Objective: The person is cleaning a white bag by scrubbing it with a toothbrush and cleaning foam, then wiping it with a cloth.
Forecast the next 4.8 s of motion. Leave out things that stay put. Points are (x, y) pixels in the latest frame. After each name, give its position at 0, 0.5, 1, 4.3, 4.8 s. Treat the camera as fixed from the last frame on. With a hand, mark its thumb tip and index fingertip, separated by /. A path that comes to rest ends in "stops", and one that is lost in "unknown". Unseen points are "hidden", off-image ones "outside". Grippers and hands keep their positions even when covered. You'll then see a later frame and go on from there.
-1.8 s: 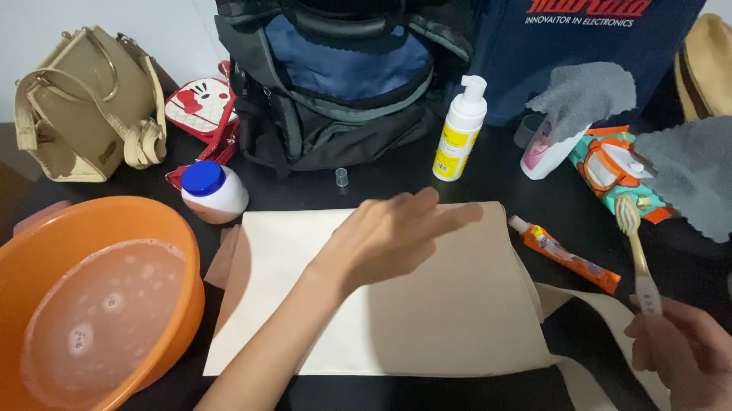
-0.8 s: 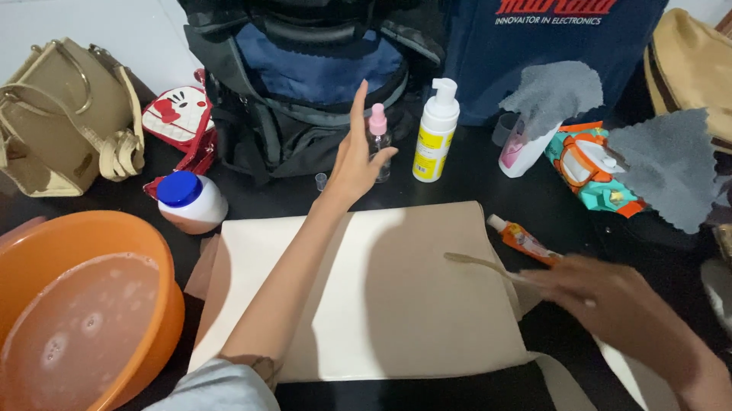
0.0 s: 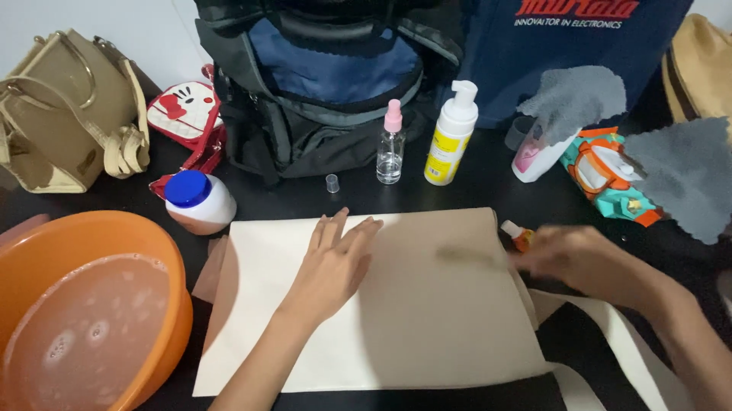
toothbrush with white handle: (503, 261) (499, 246) (512, 242) (534, 379) (526, 385)
white canvas tote bag: (368, 298) (368, 298) (368, 298) (358, 292) (359, 269)
left hand: (362, 257)/(376, 225) (365, 256)/(375, 224) (361, 255)/(372, 223) (360, 250)/(361, 215) (362, 226)/(356, 194)
right hand: (535, 269)/(504, 265) (531, 250)/(500, 251) (543, 248)/(533, 256) outside/(538, 380) outside/(534, 397)

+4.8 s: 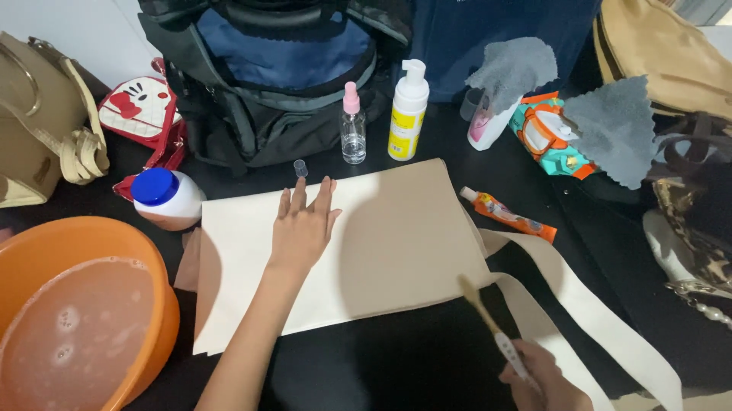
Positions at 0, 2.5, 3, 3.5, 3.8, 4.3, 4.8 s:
toothbrush with white handle: (498, 333) hidden hidden hidden (475, 331) (475, 290) (455, 298)
left hand: (336, 210)/(327, 180) (336, 217)/(340, 194) stops

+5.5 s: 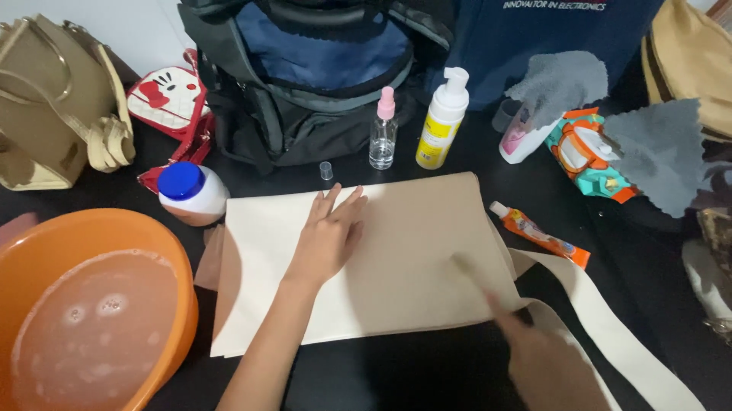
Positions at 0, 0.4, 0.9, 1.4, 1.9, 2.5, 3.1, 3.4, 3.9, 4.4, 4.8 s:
toothbrush with white handle: (494, 301) (499, 278) (525, 243) (480, 252) (480, 208) (483, 199) (511, 201) (507, 236) (523, 223) (522, 204) (528, 224)
right hand: (520, 347)/(482, 291) (514, 327)/(491, 275) (563, 260)/(548, 252) (505, 238)/(505, 238) (493, 211)/(496, 210) (503, 210)/(502, 205) (539, 210)/(527, 218) (547, 238)/(520, 236) (555, 233)/(551, 226) (552, 218)/(547, 219) (557, 229)/(553, 235)

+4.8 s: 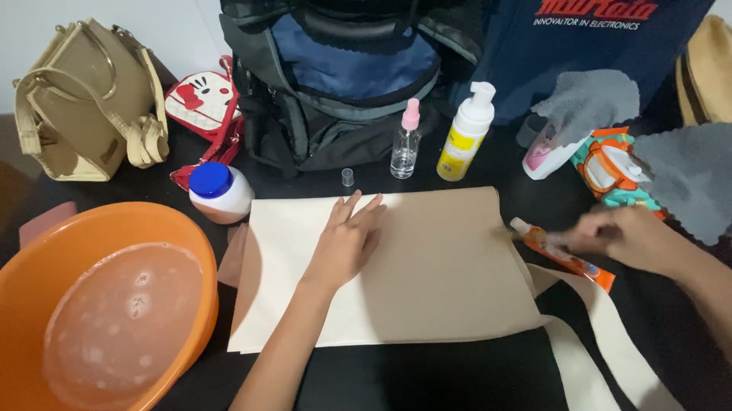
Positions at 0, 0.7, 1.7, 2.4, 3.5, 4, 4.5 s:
toothbrush with white handle: (549, 240) (525, 199) (510, 218) (498, 222) (475, 245) (529, 203) (531, 229)
right hand: (579, 247)/(575, 252) (545, 215)/(545, 206) (520, 240)/(508, 222) (501, 250)/(492, 227) (500, 274)/(481, 238) (531, 215)/(522, 208) (530, 226)/(573, 240)

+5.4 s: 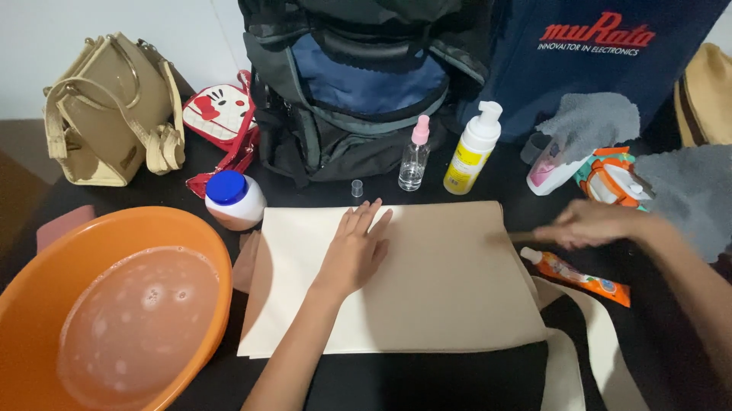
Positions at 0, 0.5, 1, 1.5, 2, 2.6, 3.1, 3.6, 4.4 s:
toothbrush with white handle: (531, 236) (518, 215) (515, 245) (508, 260) (492, 216) (499, 219) (523, 305) (511, 242) (512, 292)
right hand: (537, 233)/(575, 245) (520, 218)/(557, 233) (517, 236)/(556, 246) (515, 246)/(547, 258) (495, 221)/(524, 237) (507, 222)/(513, 233) (551, 299)/(518, 294) (550, 269)/(524, 260) (528, 295)/(503, 305)

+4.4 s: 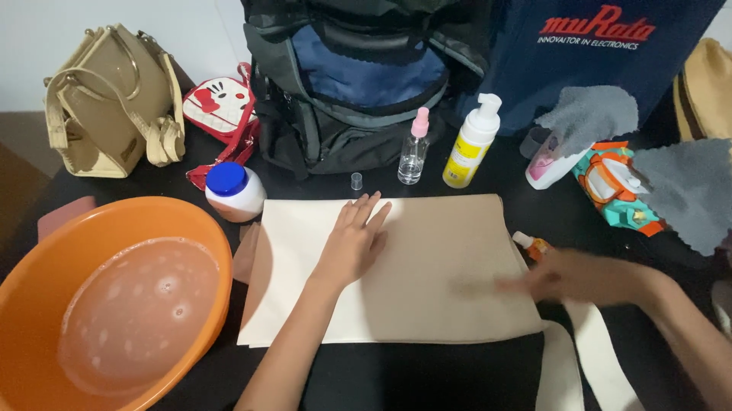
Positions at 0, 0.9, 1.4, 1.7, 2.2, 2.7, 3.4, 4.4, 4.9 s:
toothbrush with white handle: (508, 287) (527, 310) (512, 344) (500, 353) (473, 365) (480, 354) (512, 360) (533, 336) (540, 345)
right hand: (524, 289)/(499, 299) (538, 311)/(523, 321) (522, 361)/(516, 338) (516, 408)/(514, 394) outside (466, 394)/(495, 386) (509, 405)/(515, 346) (540, 352)/(561, 377) outside/(561, 403)

